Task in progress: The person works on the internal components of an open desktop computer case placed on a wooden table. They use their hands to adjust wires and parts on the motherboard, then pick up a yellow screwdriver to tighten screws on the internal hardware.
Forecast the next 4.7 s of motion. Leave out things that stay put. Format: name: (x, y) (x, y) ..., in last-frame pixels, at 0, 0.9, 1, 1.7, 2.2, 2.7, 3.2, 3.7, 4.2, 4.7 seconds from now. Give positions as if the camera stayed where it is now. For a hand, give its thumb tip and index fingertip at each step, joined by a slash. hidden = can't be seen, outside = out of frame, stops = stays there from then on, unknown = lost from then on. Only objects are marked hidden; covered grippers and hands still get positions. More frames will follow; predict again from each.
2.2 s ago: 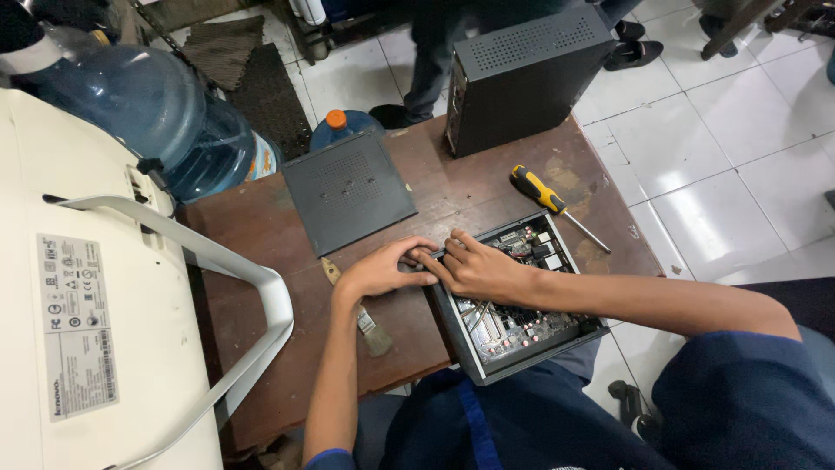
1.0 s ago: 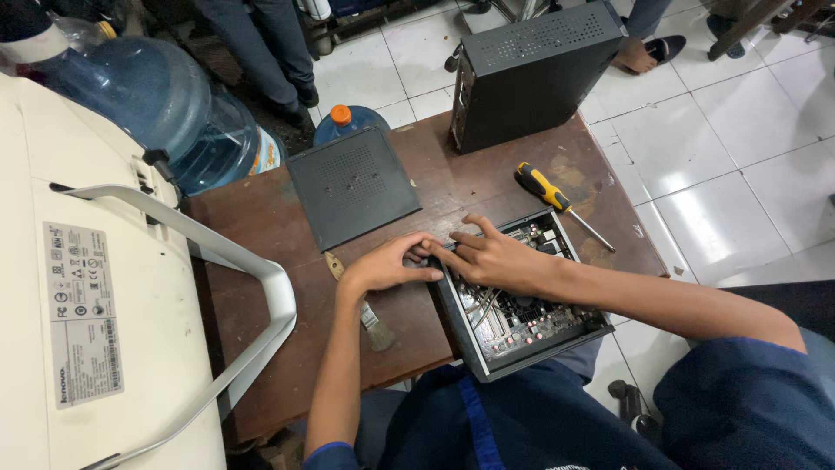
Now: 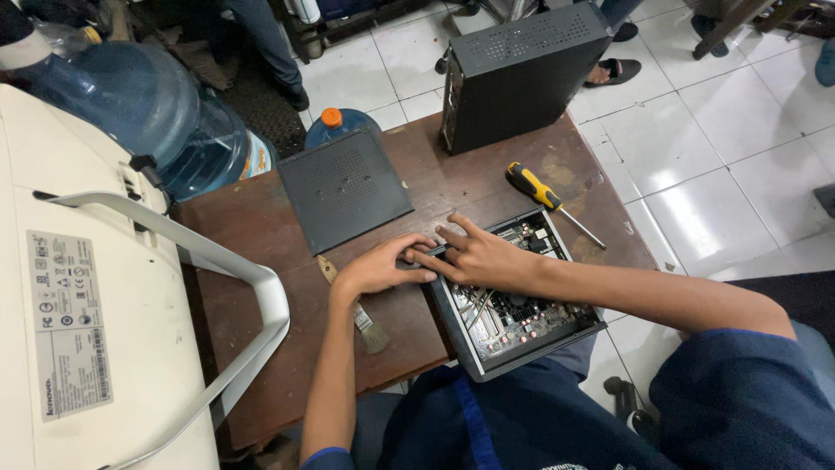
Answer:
right hand: (445, 259)/(431, 255) (449, 261)/(439, 260) (449, 261)/(443, 260) (443, 261)/(431, 253) (455, 261)/(449, 261) (490, 250)/(474, 233) (480, 252)/(465, 227) (478, 249)/(475, 249) (462, 253)/(466, 257) (448, 257)/(452, 257)

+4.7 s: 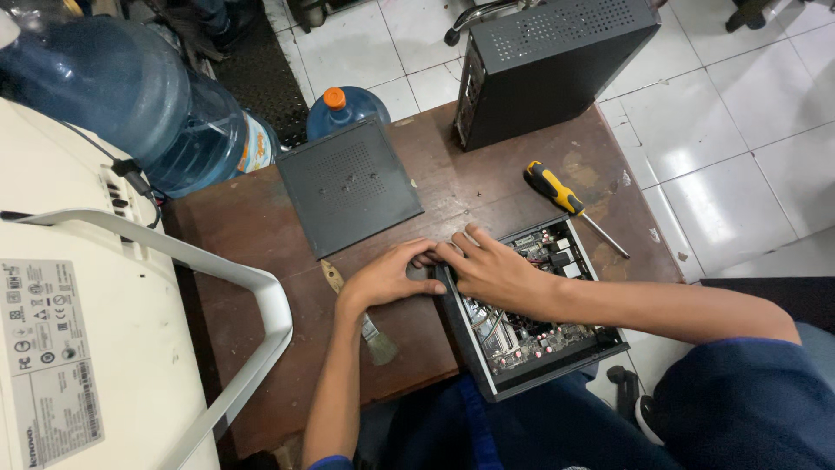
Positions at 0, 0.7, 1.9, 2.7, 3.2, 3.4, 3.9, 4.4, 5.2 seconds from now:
right hand: (461, 269)/(464, 269) (444, 280)/(451, 270) (467, 265)/(469, 265) stops

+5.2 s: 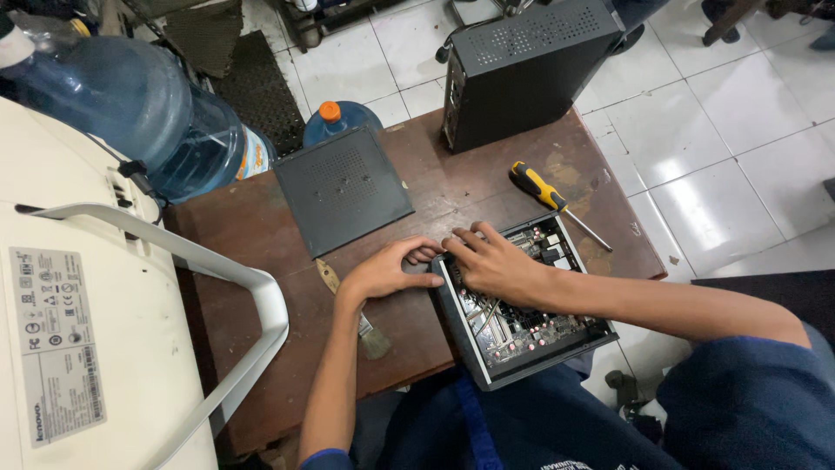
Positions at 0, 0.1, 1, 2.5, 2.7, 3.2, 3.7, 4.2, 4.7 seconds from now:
right hand: (462, 259)/(461, 257) (458, 258)/(456, 257) (461, 263)/(464, 266) (459, 262)/(463, 263) (458, 261)/(461, 263) (475, 265)/(461, 264) (531, 252)/(521, 244) (520, 265)/(518, 261) (465, 256)/(470, 258)

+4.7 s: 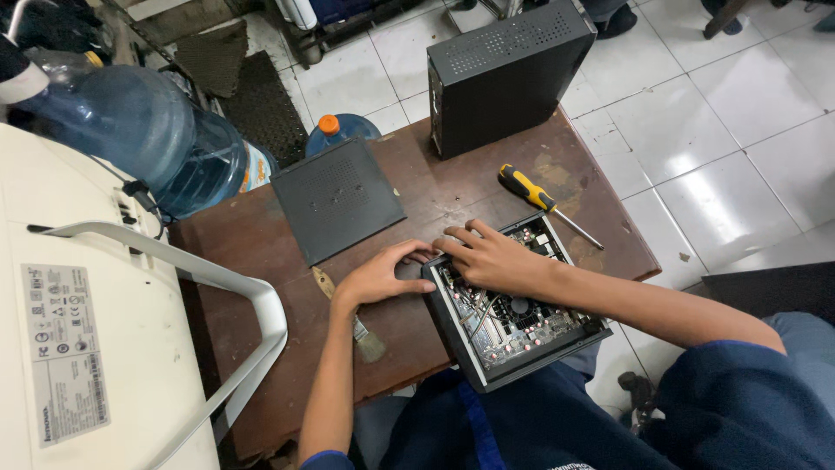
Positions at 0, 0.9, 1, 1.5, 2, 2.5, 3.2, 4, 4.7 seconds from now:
open black mini computer case with exposed motherboard: (517, 303) (518, 303) (518, 303) (518, 303) (516, 302) (516, 303) (507, 306) (484, 303) (480, 306)
left hand: (434, 291)/(436, 255) (437, 292)/(439, 254) (436, 292)/(437, 255) (434, 291)/(435, 256) (434, 291)/(434, 255) (432, 292)/(434, 256) (431, 290)/(433, 252) (437, 265)/(438, 241) (437, 253)/(440, 238)
right hand: (455, 258)/(461, 260) (454, 263)/(459, 265) (454, 262)/(460, 264) (451, 260)/(458, 267) (454, 260)/(458, 262) (462, 261)/(460, 263) (551, 276)/(559, 239) (515, 276)/(507, 245) (516, 267)/(502, 253)

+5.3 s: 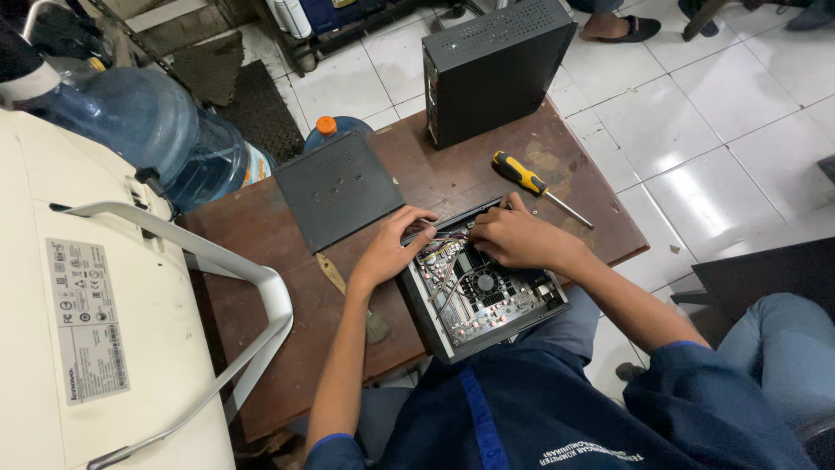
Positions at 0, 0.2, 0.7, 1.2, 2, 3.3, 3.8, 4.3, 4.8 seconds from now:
left hand: (435, 233)/(438, 219) (436, 231)/(438, 219) (438, 235)/(440, 221) (425, 239)/(441, 228) (427, 257)/(443, 238) (410, 258)/(431, 253) (384, 243)/(411, 236) (386, 239)/(415, 229) (391, 240)/(407, 245)
right hand: (478, 248)/(479, 245) (482, 255)/(481, 245) (483, 243)/(481, 235) (480, 243)/(477, 239) (465, 243)/(460, 237) (463, 244)/(433, 229) (442, 247)/(427, 248) (426, 233)/(404, 229) (421, 237)/(397, 226)

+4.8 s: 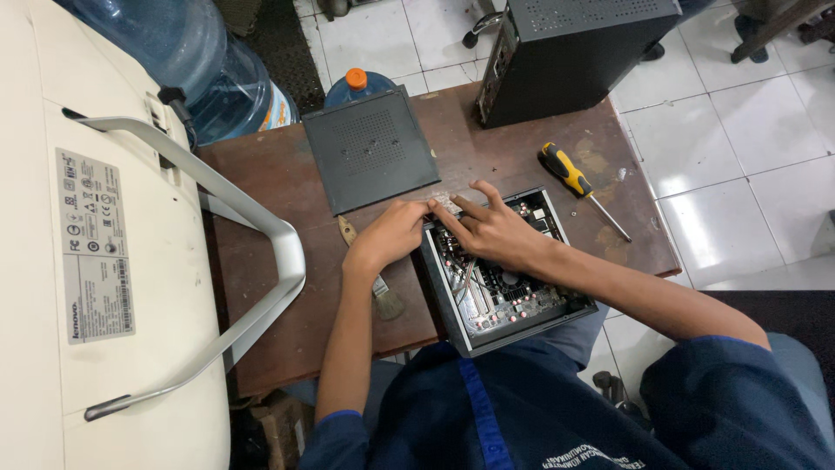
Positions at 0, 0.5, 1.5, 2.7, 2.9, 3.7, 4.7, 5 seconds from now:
open black mini computer case with exposed motherboard: (506, 272) (504, 271) (507, 272) (509, 273) (507, 274) (503, 273) (493, 260) (495, 261)
left hand: (420, 217)/(433, 224) (423, 215)/(449, 212) (418, 216)/(429, 229) (419, 219)/(450, 216) (420, 217)/(448, 215) (431, 261)/(436, 217) (444, 247)/(443, 208) (448, 228)/(455, 202)
right hand: (457, 221)/(435, 205) (463, 220)/(438, 195) (454, 221)/(434, 208) (504, 222)/(457, 202) (512, 221)/(473, 199) (562, 262)/(570, 214) (570, 222)/(563, 195) (575, 223)/(556, 206)

